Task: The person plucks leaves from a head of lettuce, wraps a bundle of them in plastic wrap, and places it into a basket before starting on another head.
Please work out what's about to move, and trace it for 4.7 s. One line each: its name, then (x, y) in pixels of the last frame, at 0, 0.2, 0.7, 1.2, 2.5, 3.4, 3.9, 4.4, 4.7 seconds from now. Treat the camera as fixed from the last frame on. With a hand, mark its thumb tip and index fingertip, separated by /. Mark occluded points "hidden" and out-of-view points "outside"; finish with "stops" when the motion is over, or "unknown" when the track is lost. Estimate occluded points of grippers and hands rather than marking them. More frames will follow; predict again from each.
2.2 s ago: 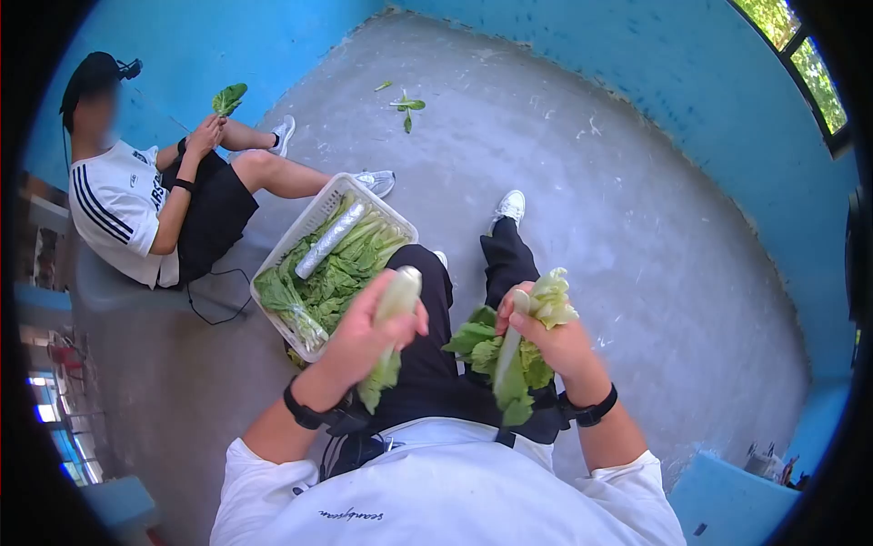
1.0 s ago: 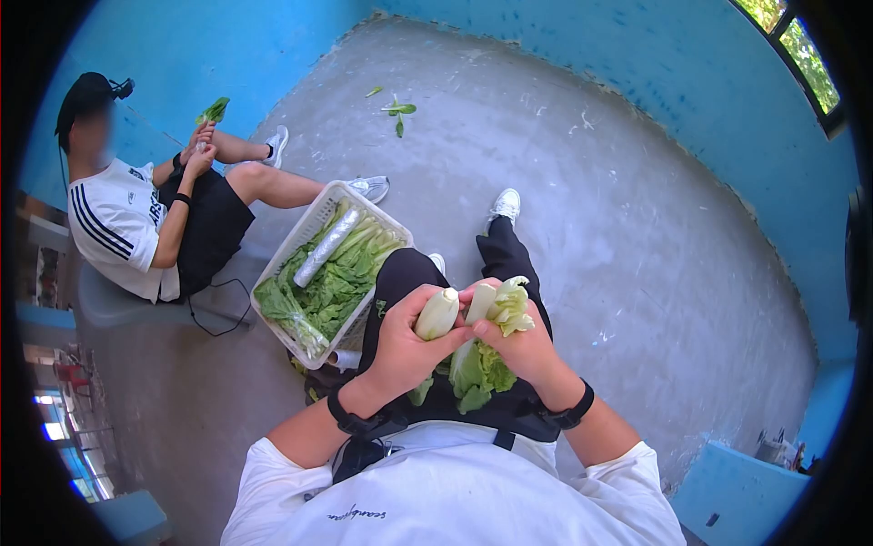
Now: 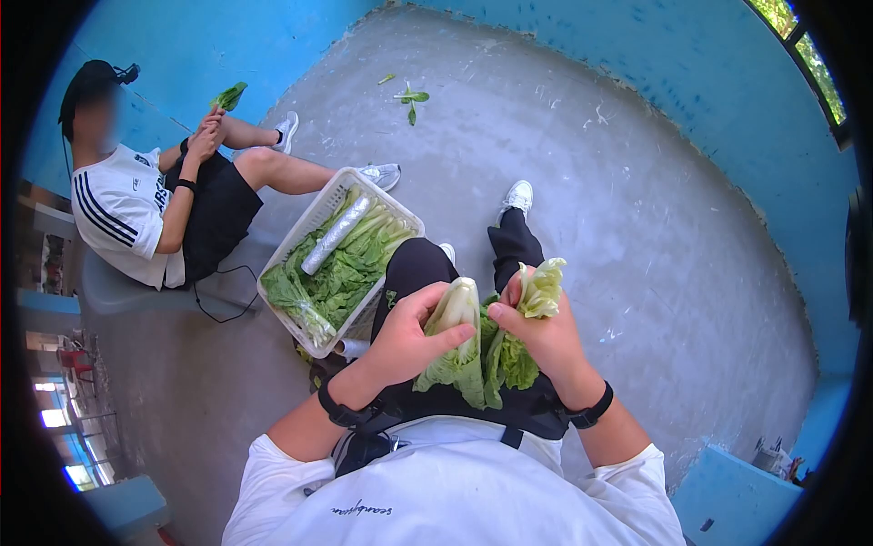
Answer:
head of lettuce: (454, 334) (454, 322) (438, 320) (420, 301) (452, 295) (466, 315) (402, 300) (440, 337) (432, 338)
bunch of lettuce leaves: (521, 332) (517, 331) (511, 338) (535, 332) (549, 297) (525, 327) (541, 326) (502, 356) (497, 349)
left hand: (472, 330)/(468, 302) (475, 335)/(468, 300) (458, 334)/(461, 300) (450, 317)/(443, 297) (475, 270)/(478, 263) (490, 327)/(480, 305) (433, 316)/(413, 293) (475, 360)/(472, 342) (467, 354)/(467, 338)
right hand: (490, 310)/(507, 305) (478, 322)/(490, 302) (488, 331)/(497, 308) (521, 302)/(526, 295) (535, 257)/(536, 248) (492, 315)/(512, 289) (514, 311)/(526, 290) (480, 343)/(495, 310) (473, 323)/(489, 296)

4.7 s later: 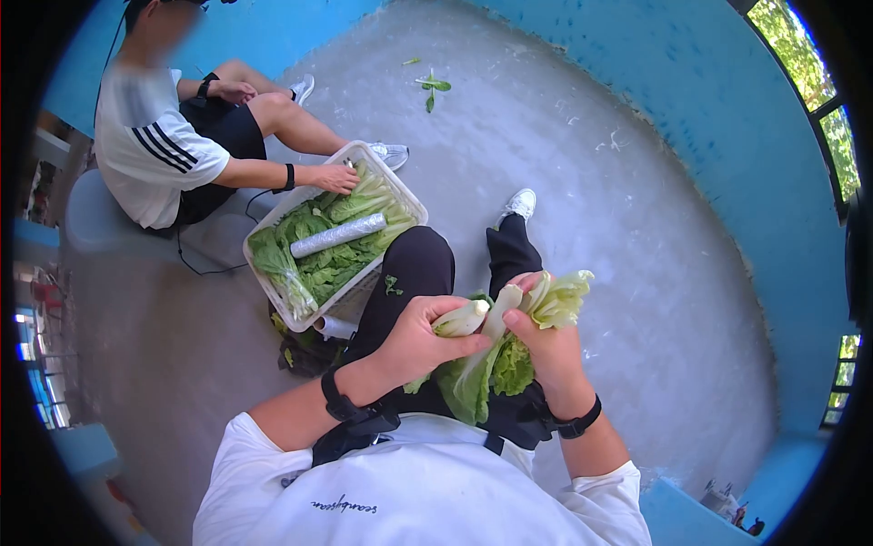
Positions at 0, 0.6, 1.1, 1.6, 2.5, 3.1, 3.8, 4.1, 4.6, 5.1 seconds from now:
head of lettuce: (456, 324) (452, 301) (427, 303) (441, 310) (432, 310) (427, 288) (450, 299) (451, 297) (435, 307) (446, 317)
bunch of lettuce leaves: (518, 341) (498, 321) (505, 314) (498, 328) (494, 328) (501, 329) (493, 324) (499, 324) (502, 324) (488, 327)
left hand: (488, 343)/(488, 328) (482, 314)/(473, 301) (440, 272)/(454, 268) (460, 309)/(459, 295) (450, 324)/(448, 301) (454, 313)/(446, 297) (482, 315)/(468, 311) (481, 310)/(473, 305) (450, 287)/(455, 276) (460, 323)/(456, 305)
right hand: (501, 314)/(517, 292) (471, 307)/(482, 287) (504, 284)/(513, 273) (483, 299)/(492, 283) (468, 323)/(474, 300) (491, 302)/(499, 289) (475, 306)/(483, 287) (484, 298)/(491, 296) (493, 297)/(497, 286) (476, 305)/(484, 296)

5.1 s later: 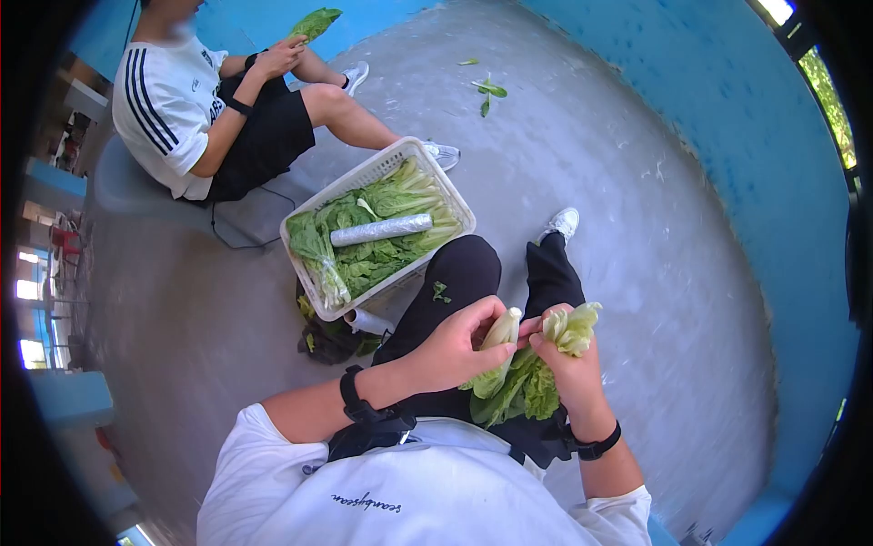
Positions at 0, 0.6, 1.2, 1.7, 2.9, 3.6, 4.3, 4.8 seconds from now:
head of lettuce: (496, 344) (501, 336) (494, 331) (495, 330) (489, 317) (514, 336) (506, 340) (481, 366)
bunch of lettuce leaves: (540, 362) (534, 360) (549, 350) (556, 348) (552, 356) (554, 366) (542, 366) (543, 390)
left hand: (511, 353)/(509, 333) (512, 356)/(511, 334) (488, 339)/(490, 325) (511, 345)/(512, 327) (513, 331)/(520, 317) (519, 349)/(524, 328) (507, 355)/(518, 329) (487, 376)/(492, 359)
right hand: (531, 336)/(541, 327) (514, 345)/(533, 317) (522, 355)/(538, 336) (550, 345)/(572, 324) (547, 324)/(557, 307) (537, 351)/(557, 333) (517, 353)/(537, 336) (521, 387)/(530, 363)

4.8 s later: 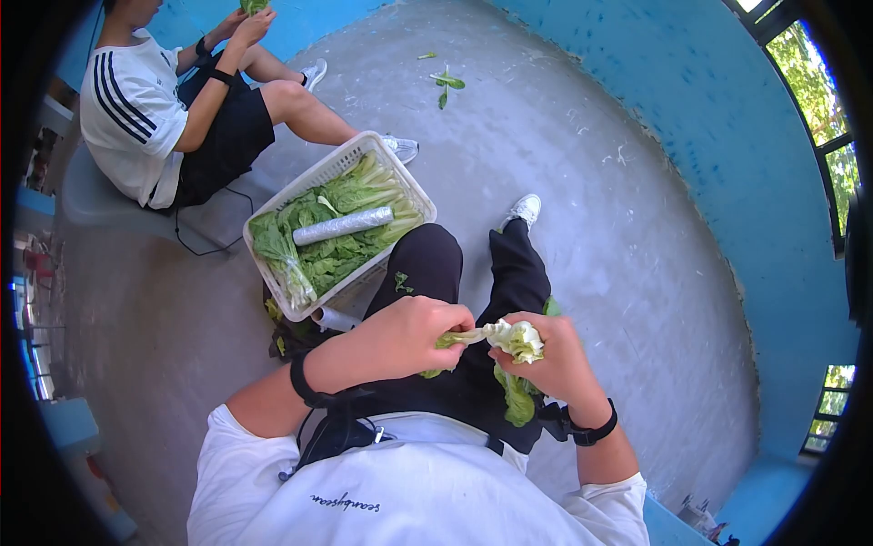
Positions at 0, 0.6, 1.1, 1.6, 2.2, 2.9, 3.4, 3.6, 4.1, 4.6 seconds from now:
head of lettuce: (453, 339) (454, 310) (469, 296) (481, 301) (473, 320) (482, 315) (454, 335) (450, 332) (386, 287) (482, 288)
bunch of lettuce leaves: (518, 358) (526, 344) (522, 326) (524, 327) (533, 337) (516, 343) (525, 354) (532, 355) (562, 356) (536, 333)
left hand: (460, 347)/(463, 330) (472, 321)/(469, 306) (505, 311)/(499, 296) (506, 310)/(515, 283) (498, 307)/(483, 290) (497, 289)/(487, 298) (484, 330)/(472, 323) (460, 348)/(454, 332) (408, 296)/(396, 293) (514, 300)/(513, 298)
right hand: (496, 357)/(502, 331) (518, 319)/(525, 295) (510, 295)/(510, 268) (519, 292)/(520, 278) (517, 318)/(530, 296) (492, 325)/(506, 309) (497, 343)/(513, 327) (503, 360)/(518, 337) (534, 359)/(545, 337) (520, 316)/(531, 299)

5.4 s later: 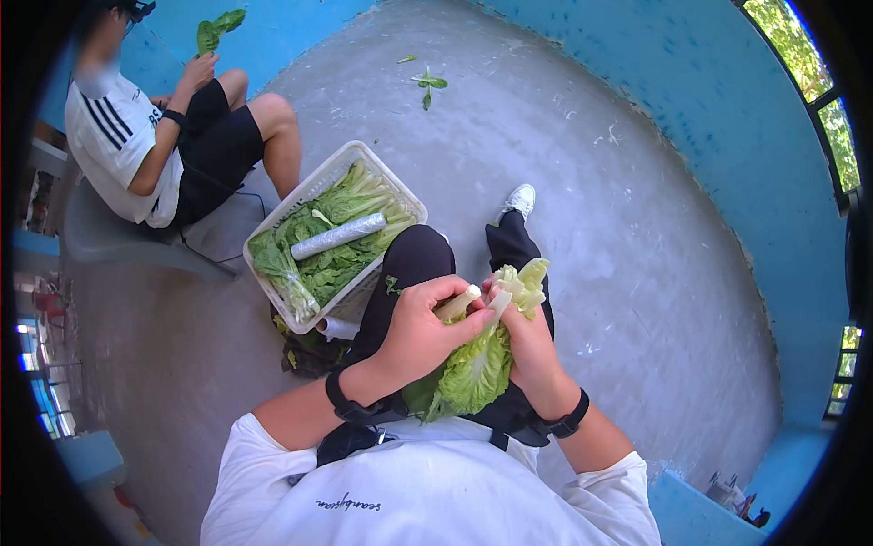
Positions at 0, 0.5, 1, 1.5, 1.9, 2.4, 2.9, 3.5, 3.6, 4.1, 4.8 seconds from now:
head of lettuce: (456, 306) (456, 317) (441, 314) (462, 315) (470, 312) (451, 334) (447, 307) (459, 306) (464, 302) (325, 272) (265, 319)
bunch of lettuce leaves: (491, 344) (486, 349) (506, 347) (500, 344) (503, 339) (521, 349) (520, 342) (516, 338) (516, 333) (521, 331) (502, 327)
left hand: (489, 315)/(479, 310) (482, 324)/(477, 319) (458, 312)/(458, 308) (461, 315)/(458, 300) (469, 321)/(469, 304) (454, 340)/(457, 327) (470, 311)/(468, 302) (493, 315)/(492, 309) (492, 311)/(499, 295) (324, 268)/(331, 260) (261, 322)/(262, 318)
right hand: (495, 291)/(486, 284) (484, 310)/(484, 303) (506, 306)/(516, 291) (477, 328)/(496, 308) (475, 332)/(490, 314) (492, 357)/(502, 330) (509, 318)/(528, 296) (498, 309)/(499, 294) (506, 301)/(509, 286) (552, 288)/(553, 272) (513, 284)/(520, 268)

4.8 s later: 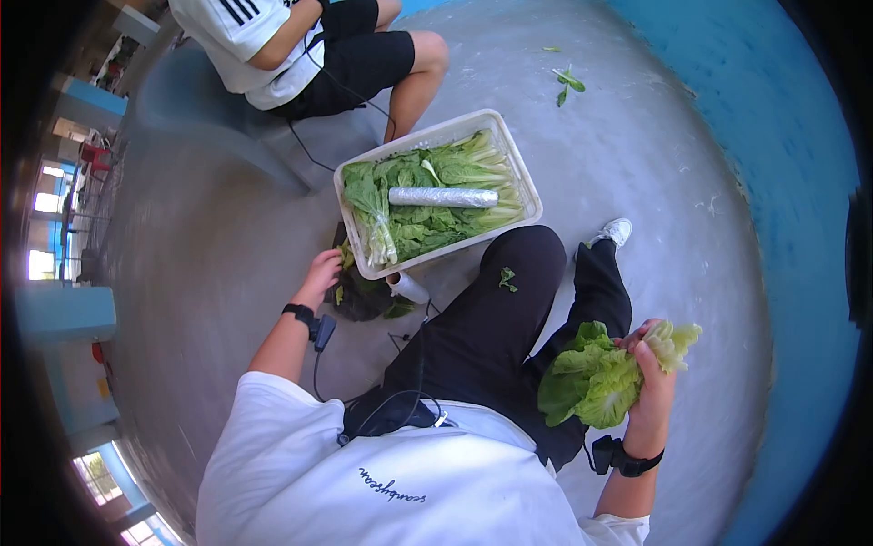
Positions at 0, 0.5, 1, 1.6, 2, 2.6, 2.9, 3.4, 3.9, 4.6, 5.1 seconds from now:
bunch of lettuce leaves: (611, 374) (612, 334) (630, 308) (643, 328) (664, 349) (671, 377) (658, 373) (640, 377) (650, 404) (668, 424) (662, 421)
roll of plastic wrap: (442, 198) (442, 198) (447, 202) (449, 187) (551, 224) (633, 313) (627, 323) (607, 327) (571, 324) (548, 333) (529, 323)
left hand: (340, 257)/(341, 252) (419, 216)/(414, 203) (450, 211)/(452, 189) (448, 175)/(456, 181) (553, 218)/(563, 217) (637, 365)/(636, 297) (614, 363)/(623, 308) (592, 365)/(602, 313) (582, 356)/(595, 322) (567, 344)/(577, 323) (555, 314)/(560, 314)
right hand: (638, 343)/(644, 330) (639, 309)/(640, 299) (650, 289)/(649, 288) (664, 317)/(672, 311) (665, 332)/(677, 321) (669, 350)/(677, 331) (655, 346)/(666, 340) (635, 348)/(650, 348) (635, 392)/(655, 382) (682, 404)/(698, 399) (682, 402)/(697, 399)

